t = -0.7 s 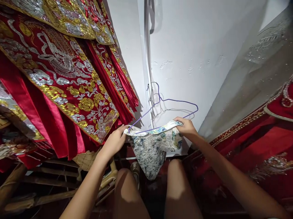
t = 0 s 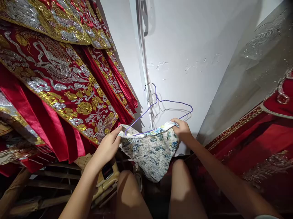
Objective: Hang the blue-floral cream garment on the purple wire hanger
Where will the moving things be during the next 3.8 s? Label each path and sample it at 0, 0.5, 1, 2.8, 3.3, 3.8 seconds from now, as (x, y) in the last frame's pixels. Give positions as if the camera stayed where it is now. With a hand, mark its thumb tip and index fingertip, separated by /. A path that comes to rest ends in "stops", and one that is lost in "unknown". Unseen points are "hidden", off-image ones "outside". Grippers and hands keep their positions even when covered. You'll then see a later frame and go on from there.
blue-floral cream garment: (151, 150) (146, 156) (151, 156) hidden hidden (146, 147)
purple wire hanger: (159, 111) (159, 113) (158, 115) hidden hidden (150, 115)
left hand: (121, 134)/(123, 127) (118, 137)/(122, 132) (132, 120)/(136, 118) unknown
right hand: (173, 127)/(170, 126) (170, 128)/(168, 128) (171, 136)/(167, 134) (212, 198)/(164, 161) (188, 167)/(167, 163) (157, 161)/(158, 165)

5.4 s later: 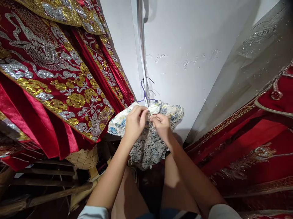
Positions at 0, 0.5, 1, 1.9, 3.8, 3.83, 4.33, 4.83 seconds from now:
blue-floral cream garment: (147, 137) (154, 127) (160, 154) (143, 145) (150, 132) (150, 137) (119, 168) (146, 131)
purple wire hanger: (146, 103) (142, 106) (143, 104) (147, 108) (134, 110) (133, 117) (128, 134) (156, 98)
right hand: (151, 118)/(150, 123) (153, 139)/(155, 146) unknown

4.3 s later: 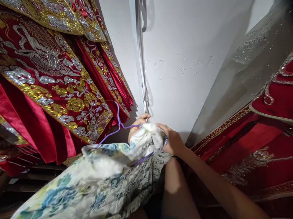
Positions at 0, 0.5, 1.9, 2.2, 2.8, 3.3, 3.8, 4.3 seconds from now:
blue-floral cream garment: (117, 173) (145, 135) (151, 136) (152, 133) (147, 133) (158, 138) (158, 173) (149, 151)
purple wire hanger: (126, 139) (154, 103) (146, 110) stops
left hand: (148, 121)/(150, 123) (122, 133)/(129, 130) (157, 157)/(160, 161) (153, 143)/(153, 137) (127, 116)/(129, 115) (133, 136)/(133, 136) (166, 152)/(170, 152) (127, 154)/(128, 160)
right hand: (159, 144)/(155, 127) (176, 122)/(181, 115) (155, 119)/(156, 123) (152, 118)/(150, 124) (152, 129)/(153, 134) (159, 145)/(160, 152) (165, 140)/(156, 152) (156, 118)/(153, 113)

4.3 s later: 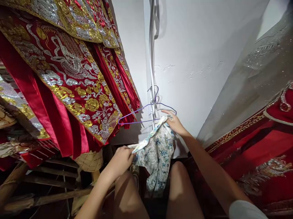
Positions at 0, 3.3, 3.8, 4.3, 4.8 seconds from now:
blue-floral cream garment: (157, 152) hidden hidden (148, 144) (147, 144)
right hand: (164, 119)/(161, 115) (182, 167)/(163, 146) unknown

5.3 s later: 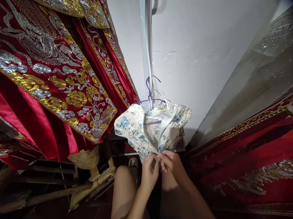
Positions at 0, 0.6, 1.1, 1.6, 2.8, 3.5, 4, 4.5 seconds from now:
blue-floral cream garment: (152, 131) (150, 135) (147, 133) (154, 139) (148, 156) (151, 144) (165, 139) (156, 140)
purple wire hanger: (151, 108) (151, 108) (151, 108) (151, 108) (151, 108) (158, 109) (154, 106) (150, 107)
left hand: (159, 159)/(160, 164) (149, 147)/(151, 144) (124, 110)/(126, 111) unknown
right hand: (158, 153)/(160, 161) (153, 115)/(151, 119) (152, 126)/(158, 132) (157, 148)/(158, 154) (163, 122)/(157, 118) (183, 127)/(180, 110) (187, 113)/(186, 121) (203, 111)/(184, 108)

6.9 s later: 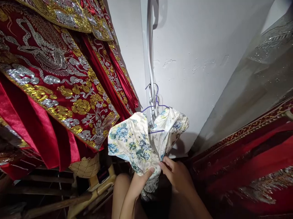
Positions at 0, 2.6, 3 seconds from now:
blue-floral cream garment: (146, 145) (166, 181) (158, 161)
purple wire hanger: (156, 116) (160, 108) (160, 108)
left hand: (154, 167)/(151, 160) (161, 144)/(161, 140) (140, 163)/(143, 168)
right hand: (160, 165)/(165, 174) (166, 154)/(164, 160) (162, 117)/(159, 118)

